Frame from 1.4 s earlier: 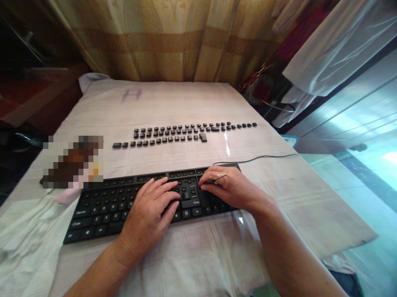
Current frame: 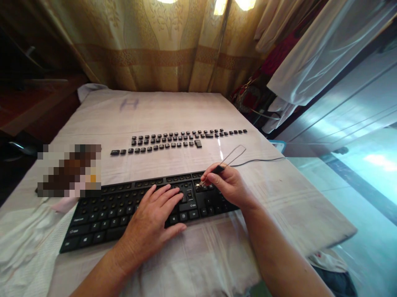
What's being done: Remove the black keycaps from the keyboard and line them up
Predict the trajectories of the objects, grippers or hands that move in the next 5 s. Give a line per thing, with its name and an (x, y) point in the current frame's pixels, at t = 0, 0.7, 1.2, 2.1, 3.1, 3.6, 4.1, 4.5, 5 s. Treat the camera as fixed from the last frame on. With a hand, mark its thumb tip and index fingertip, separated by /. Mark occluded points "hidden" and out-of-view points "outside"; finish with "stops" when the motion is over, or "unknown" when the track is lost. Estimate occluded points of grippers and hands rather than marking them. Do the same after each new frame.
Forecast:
wire keycap puller with black handle: (222, 166) (204, 186) (204, 193) (195, 213) (185, 202) (185, 202) (185, 202) (185, 202) (181, 195)
small black keycap: hidden (182, 203) (177, 201) (171, 191) (200, 160) (204, 143) stops
left hand: (181, 222)/(183, 197) (180, 210)/(180, 203) (176, 205)/(172, 204) (166, 196)/(168, 188) (164, 199)/(169, 185) (159, 198)/(165, 187) (161, 197)/(168, 187) (160, 197)/(168, 187) (171, 204)/(175, 202)
right hand: (206, 173)/(204, 179) (186, 197)/(183, 201) (183, 202)/(180, 204) (187, 197)/(176, 198) (204, 162)/(198, 157) (207, 146)/(202, 142) (206, 145)/(202, 141) (208, 145)/(203, 139) (178, 197)/(172, 183)

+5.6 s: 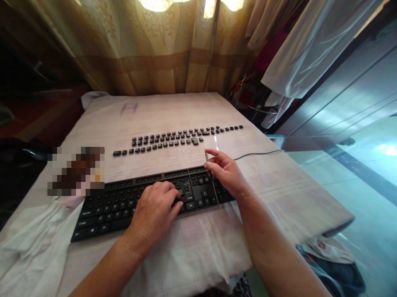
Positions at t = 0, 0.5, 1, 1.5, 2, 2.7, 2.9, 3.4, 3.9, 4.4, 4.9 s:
wire keycap puller with black handle: (210, 172) (211, 172) (210, 172) (209, 172) (207, 172) (211, 182) (219, 185) (219, 182) (212, 175) stops
long black Shift keycap: (187, 198) hidden hidden hidden hidden (164, 197) (162, 196) (158, 196) (161, 192) (178, 192) (181, 195)
left hand: (178, 200)/(178, 201) (188, 200)/(187, 198) (188, 202)/(186, 200) (192, 198)/(187, 195) (190, 194)/(187, 196) (172, 184)/(169, 192) (168, 185)/(164, 189) (160, 186)/(156, 188) (159, 190)/(153, 193) (169, 202)/(175, 197) (171, 200)/(174, 193)
right hand: (206, 163)/(203, 152) (206, 165)/(201, 153) (204, 166)/(199, 154) (204, 167)/(199, 155) (203, 169)/(197, 153) (204, 171)/(196, 160) (211, 176)/(200, 168) (213, 178)/(206, 177) (207, 175)/(200, 175) (181, 191)/(174, 190) (190, 199)/(182, 194)

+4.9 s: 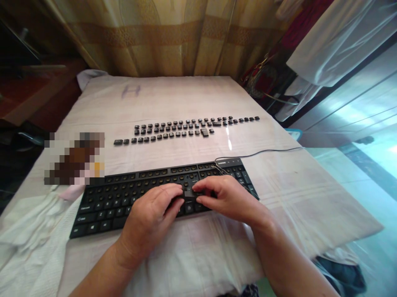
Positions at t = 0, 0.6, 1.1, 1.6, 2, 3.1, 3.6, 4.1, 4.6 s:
left hand: (179, 200)/(182, 193) (182, 203)/(183, 198) (182, 202)/(185, 196) (166, 192)/(172, 190) (164, 192)/(168, 190) (173, 201)/(178, 199) (181, 208)/(188, 201) (183, 203)/(188, 202) (183, 203)/(187, 200)
right hand: (199, 198)/(190, 193) (200, 200)/(191, 193) (200, 197)/(193, 196) stops

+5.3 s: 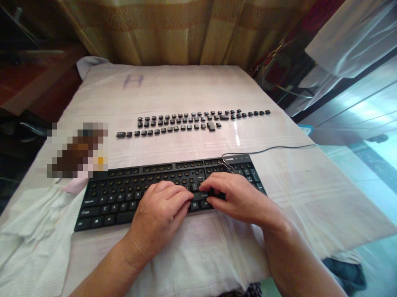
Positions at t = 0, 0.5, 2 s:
left hand: (188, 201)/(192, 198) (186, 197)/(188, 188) (187, 199)/(190, 195)

